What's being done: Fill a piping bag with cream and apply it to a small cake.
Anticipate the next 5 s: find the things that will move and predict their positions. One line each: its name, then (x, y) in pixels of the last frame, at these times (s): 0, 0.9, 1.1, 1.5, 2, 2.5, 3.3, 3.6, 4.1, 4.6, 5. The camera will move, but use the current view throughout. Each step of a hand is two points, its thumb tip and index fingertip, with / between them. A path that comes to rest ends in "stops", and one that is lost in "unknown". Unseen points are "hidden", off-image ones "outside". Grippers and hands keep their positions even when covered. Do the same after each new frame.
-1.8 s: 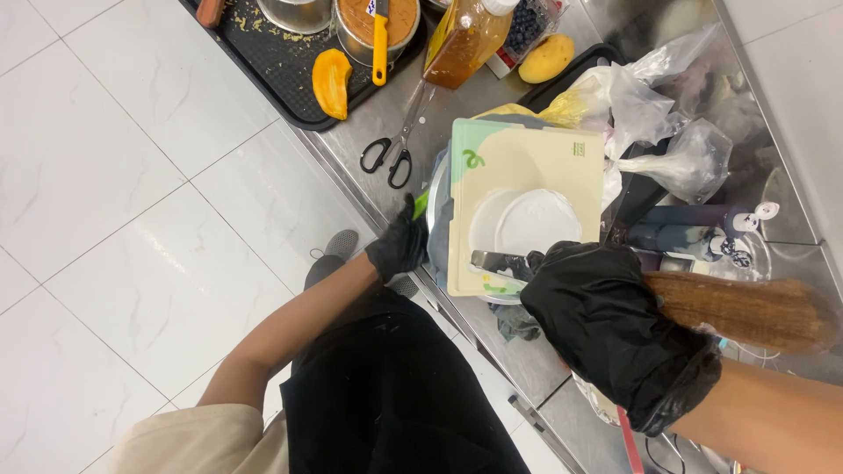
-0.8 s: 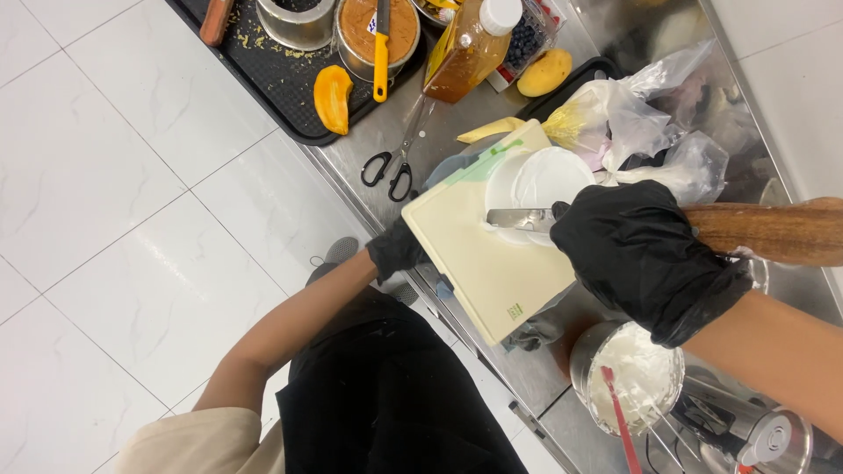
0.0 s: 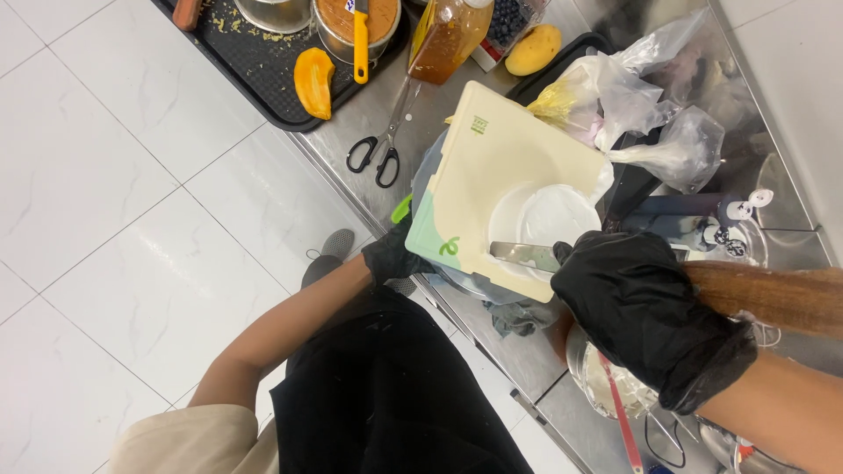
wooden-handled icing spatula: (632, 274) (593, 261) (592, 256) (649, 267) (538, 268) (538, 259) (551, 261) (498, 265) (497, 269) (585, 234) (557, 249)
small white frosted cake: (548, 226) (515, 211) (518, 199) (539, 188) (525, 185) (518, 184) (490, 187) (486, 200) (483, 206) (501, 182) (515, 177)
square cream and green cake board: (508, 192) (517, 202) (513, 216) (507, 227) (486, 221) (489, 225) (490, 227) (495, 222) (495, 216) (487, 220) (481, 217)
turntable covered with grey cloth: (494, 215) (499, 205) (506, 206) (500, 212) (494, 205) (493, 205) (486, 208) (486, 208) (482, 208) (488, 206) (482, 200)
left hand: (409, 192)/(441, 202) (404, 189)/(442, 199) (385, 170)/(435, 193) (416, 201)/(449, 207) (399, 153)/(438, 165) (433, 238)/(440, 196) (404, 204)/(431, 219) (393, 200)/(428, 223) (435, 234)/(439, 220) (385, 172)/(432, 186) (357, 147)/(405, 162)
right hand: (578, 305)/(567, 293) (537, 290)/(542, 279) (541, 296)/(545, 284) (658, 322)/(665, 302) (532, 321)/(548, 299) (531, 313)/(545, 284) (529, 323)/(541, 296) (502, 328)/(510, 304) (499, 331)/(513, 304) (582, 298)/(595, 256) (565, 296)/(579, 269)

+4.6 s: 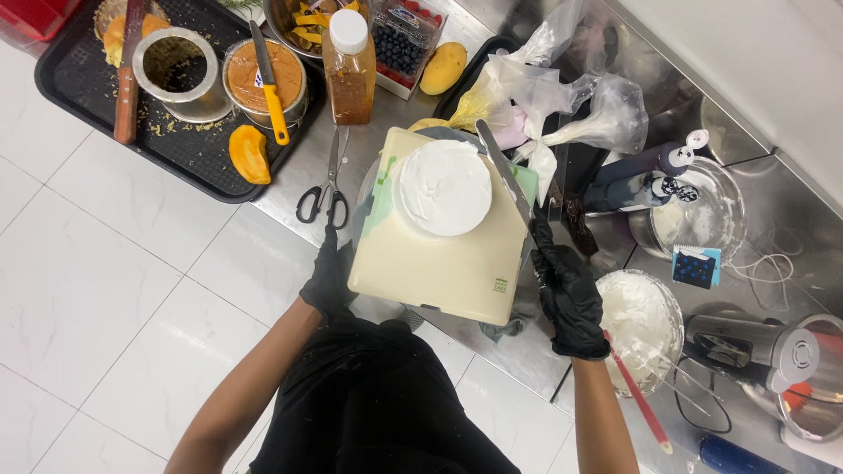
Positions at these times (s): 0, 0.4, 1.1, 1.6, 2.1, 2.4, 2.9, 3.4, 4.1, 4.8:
wooden-handled icing spatula: (526, 211) (505, 235) (574, 237) (522, 272) (522, 269) (540, 260) (528, 272) (507, 280) (574, 411) (679, 332)
small white frosted cake: (444, 188) (459, 179) (485, 195) (486, 215) (483, 226) (478, 227) (478, 226) (492, 212) (491, 192) (491, 192)
square cream and green cake board: (443, 228) (439, 226) (430, 214) (430, 212) (438, 210) (440, 202) (442, 199) (431, 210) (421, 222) (421, 222)
left hand: (329, 217)/(380, 214) (298, 204)/(351, 201) (366, 250)/(363, 214) (305, 193)/(342, 205) (309, 200)/(354, 215) (315, 196)/(365, 203) (317, 198)/(365, 210) (350, 227)/(385, 240) (418, 304)/(426, 280) (376, 240)/(397, 230)
right hand: (546, 272)/(541, 228) (525, 276)/(525, 246) (574, 289)/(578, 259) (539, 324)/(540, 292) (539, 326)/(540, 294) (554, 317)/(557, 287) (542, 335)/(542, 317) (523, 349)/(522, 323) (521, 437)/(530, 437) (633, 361)/(650, 339)

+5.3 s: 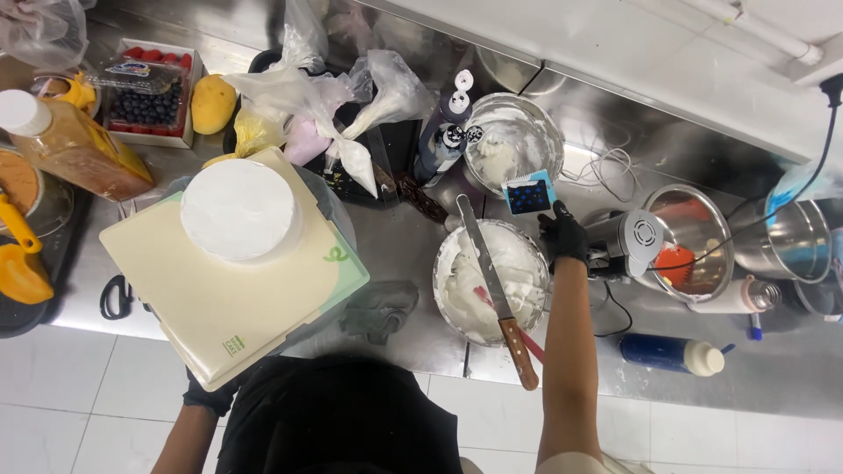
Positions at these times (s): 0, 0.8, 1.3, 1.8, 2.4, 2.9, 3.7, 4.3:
small white frosted cake: (240, 211) (240, 211) (240, 211) (240, 211) (240, 211) (240, 211) (261, 221) (198, 257)
square cream and green cake board: (234, 266) (234, 266) (234, 266) (234, 266) (234, 266) (252, 270) (264, 281) (198, 309)
light blue serrated comb scraper: (528, 188) (467, 255) (459, 289) (459, 284) (434, 271) (401, 265) (411, 267) (383, 247)
black scraper with blue dots: (528, 198) (476, 274) (506, 276) (571, 254) (504, 276) stops
left hand: (212, 330)/(226, 308) (442, 317)/(455, 309) (439, 317)/(448, 318) (427, 314)/(433, 322) (406, 310)/(418, 318) (176, 331)/(128, 326) (182, 356)/(189, 347) (96, 404)/(111, 368)
right hand: (556, 203)/(548, 210) (492, 285)/(489, 281) (525, 284)/(525, 270) (579, 255)/(579, 260) (453, 313)/(455, 291) (405, 286)/(397, 280) (414, 289)/(407, 283) (380, 262)/(363, 253)

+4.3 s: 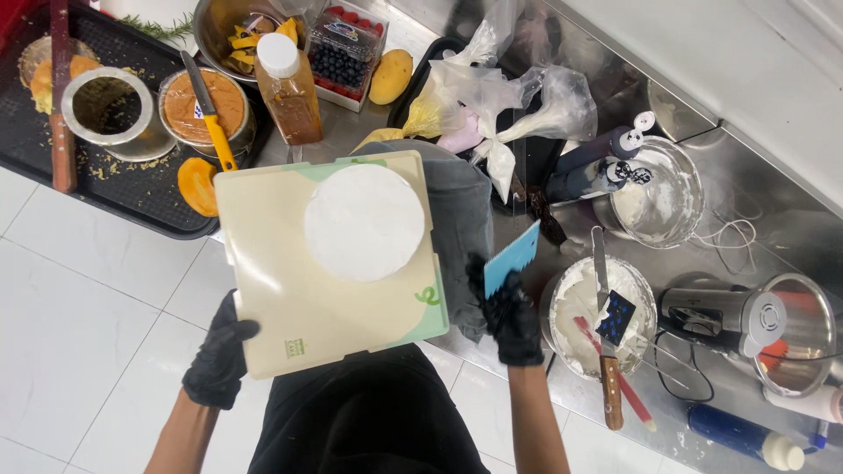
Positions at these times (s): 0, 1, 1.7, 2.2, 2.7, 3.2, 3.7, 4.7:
small white frosted cake: (365, 222) (379, 235) (386, 218) (430, 209) (429, 210) (422, 205) (414, 211) (429, 212)
square cream and green cake board: (332, 263) (349, 279) (348, 256) (393, 252) (394, 255) (418, 245) (428, 202) (402, 257)
turntable covered with grey cloth: (428, 224) (425, 221) (420, 224) (420, 224) (420, 224) (404, 222) (403, 226) (412, 228)
light blue serrated comb scraper: (511, 258) (518, 157) (550, 234) (565, 250) (516, 253) (478, 237) (462, 253) (471, 259)
left hand: (253, 325)/(262, 295) (264, 334)/(272, 314) (271, 302)/(278, 275) (322, 296)/(328, 278) (301, 272)/(323, 273) (291, 240)/(334, 240) (331, 264)/(366, 261) (327, 264)/(344, 237)
right hand: (514, 273)/(492, 258) (524, 168)/(506, 151) (543, 250)/(526, 225) (557, 268)/(545, 253) (502, 284)/(511, 274) (474, 274)/(476, 265) (450, 279)/(457, 279) (457, 287)/(465, 283)

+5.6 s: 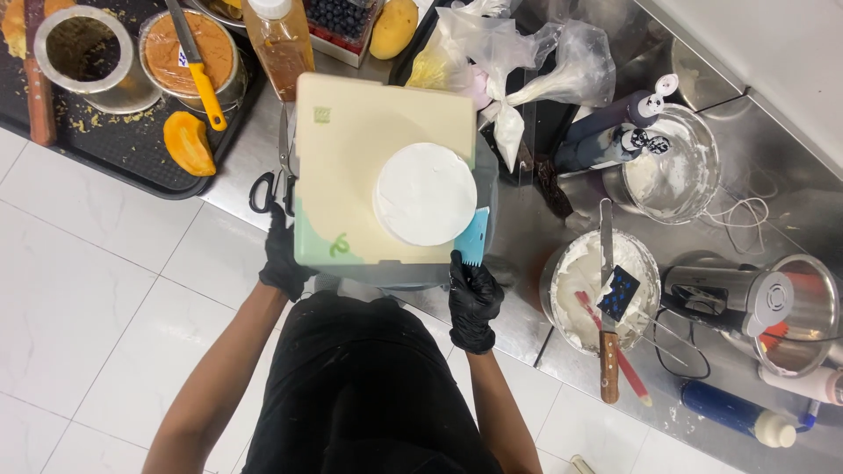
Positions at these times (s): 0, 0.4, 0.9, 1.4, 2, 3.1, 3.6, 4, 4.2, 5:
square cream and green cake board: (385, 171) (389, 223) (430, 185) (379, 177) (421, 216) (395, 224) (433, 173) (389, 165) (378, 198) (418, 170)
left hand: (295, 210)/(339, 196) (291, 219)/(337, 205) (308, 212)/(353, 208) (322, 219)/(348, 207) (302, 215)/(345, 206) (367, 252)/(366, 223) (296, 212)/(342, 207) (338, 230)/(349, 212) (372, 257)/(366, 230) (363, 243)/(358, 212)

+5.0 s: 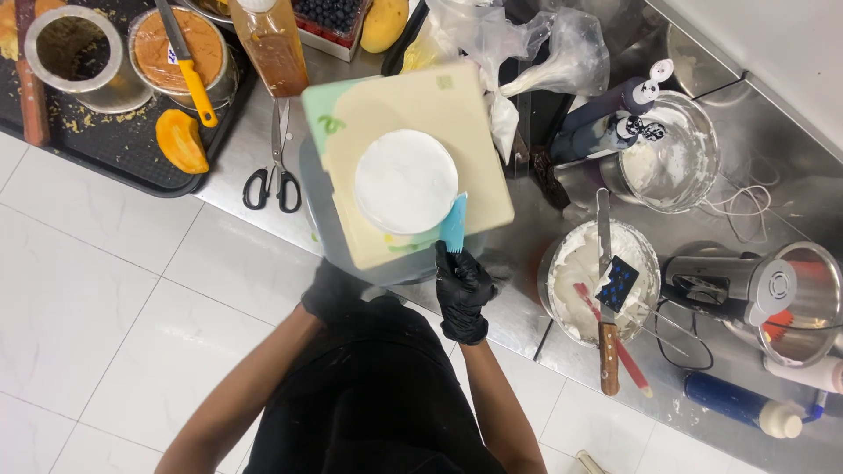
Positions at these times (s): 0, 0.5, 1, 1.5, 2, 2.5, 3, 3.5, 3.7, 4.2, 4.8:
small white frosted cake: (406, 182) (415, 180) (392, 176) (408, 183) (398, 187) (409, 175) (405, 177) (415, 181) (426, 177) (416, 184) (421, 176)
square cream and green cake board: (408, 165) (374, 208) (413, 175) (408, 166) (417, 197) (425, 191) (420, 199) (415, 218) (405, 221) (402, 224) (367, 201)
light blue serrated comb scraper: (453, 224) (466, 225) (456, 217) (553, 238) (405, 193) (435, 150) (417, 160) (406, 178) (472, 144) (431, 173) (453, 145)
left hand: (355, 240)/(349, 209) (350, 249)/(356, 226) (370, 266)/(372, 248) (375, 273)/(380, 258) (293, 231)/(317, 236) (275, 217)/(320, 217) (295, 224)/(323, 235) (282, 221)/(325, 221) (274, 215)/(318, 211) (295, 222)/(316, 210) (317, 226)/(317, 206)
right hand: (441, 250)/(448, 248) (455, 250)/(463, 249) (455, 246)/(458, 247) (572, 246)/(585, 219) (417, 184)/(411, 161) (449, 143)/(460, 127) (443, 147)/(456, 132) (431, 166)/(444, 151) (472, 145)/(487, 136) (457, 157)/(472, 147) (456, 149)/(466, 140)

